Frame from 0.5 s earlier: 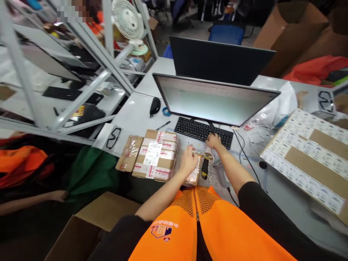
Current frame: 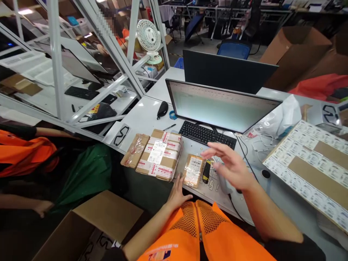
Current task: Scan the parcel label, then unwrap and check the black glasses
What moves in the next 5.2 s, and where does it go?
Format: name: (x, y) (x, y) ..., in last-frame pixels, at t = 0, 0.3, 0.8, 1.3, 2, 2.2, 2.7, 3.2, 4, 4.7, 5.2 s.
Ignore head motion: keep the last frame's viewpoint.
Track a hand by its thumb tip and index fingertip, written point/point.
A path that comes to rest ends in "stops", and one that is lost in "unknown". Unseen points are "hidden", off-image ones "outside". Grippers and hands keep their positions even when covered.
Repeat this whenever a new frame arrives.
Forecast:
left hand: (190, 196)/(185, 177) (192, 180)/(188, 169) (193, 177)/(188, 161) (192, 179)/(189, 163) (192, 178)/(189, 163) stops

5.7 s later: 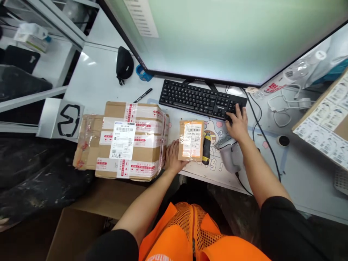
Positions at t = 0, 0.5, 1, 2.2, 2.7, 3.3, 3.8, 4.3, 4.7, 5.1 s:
right hand: (226, 121)/(226, 114) (233, 120)/(237, 111) (232, 118)/(233, 109) (237, 117)/(234, 115) (231, 119)/(234, 112) (231, 122)/(237, 110) (230, 123)/(236, 110) (233, 121)/(237, 111) (232, 117)/(232, 110) (232, 116)/(236, 108)

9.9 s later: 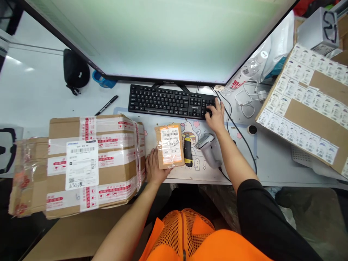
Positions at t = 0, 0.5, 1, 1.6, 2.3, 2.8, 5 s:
small cardboard parcel with orange-edged label: (170, 146) (170, 146) (170, 146) (170, 146) (170, 146) (170, 146) (176, 152)
black wired mouse: (234, 144) (234, 144) (231, 152) (229, 150) (229, 151) (229, 151) (249, 165)
left hand: (173, 163)/(159, 149) (173, 164)/(160, 149) (171, 164)/(159, 149) (172, 163)/(159, 149) (172, 164)/(159, 149) (171, 164)/(159, 149) (173, 166)/(170, 144)
right hand: (207, 114)/(205, 108) (219, 122)/(219, 113) (227, 154)/(234, 145) (223, 153)/(229, 144) stops

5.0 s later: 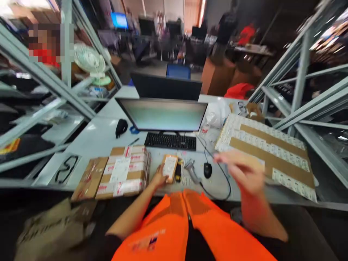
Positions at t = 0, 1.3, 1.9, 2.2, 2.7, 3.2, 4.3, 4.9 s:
small cardboard parcel with orange-edged label: (170, 167) (165, 171) (177, 176) (177, 174) (175, 176) (177, 173) (174, 176) (173, 181)
black and yellow utility knife: (178, 172) (179, 172) (186, 174) (175, 180) (202, 160) (187, 165) hidden (193, 174)
bubble wrap bag: hidden hidden hidden hidden hidden hidden (175, 176) (166, 166)
left hand: (167, 177)/(166, 164) (167, 187)/(154, 173) (172, 192)/(163, 172) (172, 191)/(163, 171) (170, 193)/(163, 173) (169, 180)/(168, 173) (175, 175)/(172, 171) (163, 164)/(161, 164)
right hand: (211, 169)/(208, 159) (175, 173)/(178, 165) (185, 177)/(182, 171) (175, 183)/(174, 181) (199, 163)/(199, 160) (187, 171)/(187, 165) (184, 179)/(179, 173) (185, 182)/(180, 174)

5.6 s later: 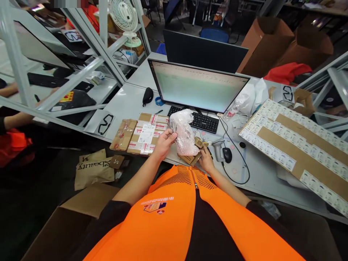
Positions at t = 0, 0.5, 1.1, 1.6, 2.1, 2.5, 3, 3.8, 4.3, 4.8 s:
bubble wrap bag: (184, 133) (178, 134) (177, 138) (176, 137) (175, 136) (174, 137) (172, 132) (180, 135) stops
black glasses: hidden hidden hidden hidden (171, 130) (179, 141) (187, 136) (213, 155) (260, 159) (305, 166)
left hand: (177, 134)/(173, 136) (170, 134)/(170, 135) (166, 136)/(167, 136) (169, 142)/(172, 125) (157, 123)/(157, 126) (157, 119)/(162, 122) (153, 116)/(157, 117) (175, 132)/(172, 134) (207, 135)/(201, 122) (290, 169)/(295, 153)
right hand: (201, 158)/(197, 151) (191, 141)/(193, 140) (180, 139)/(183, 140) (165, 137)/(171, 135) (184, 136)/(190, 136) (181, 135)/(187, 137) (184, 135)/(188, 137) (214, 146)/(213, 152) (260, 154)/(255, 161) (301, 161)/(302, 170)

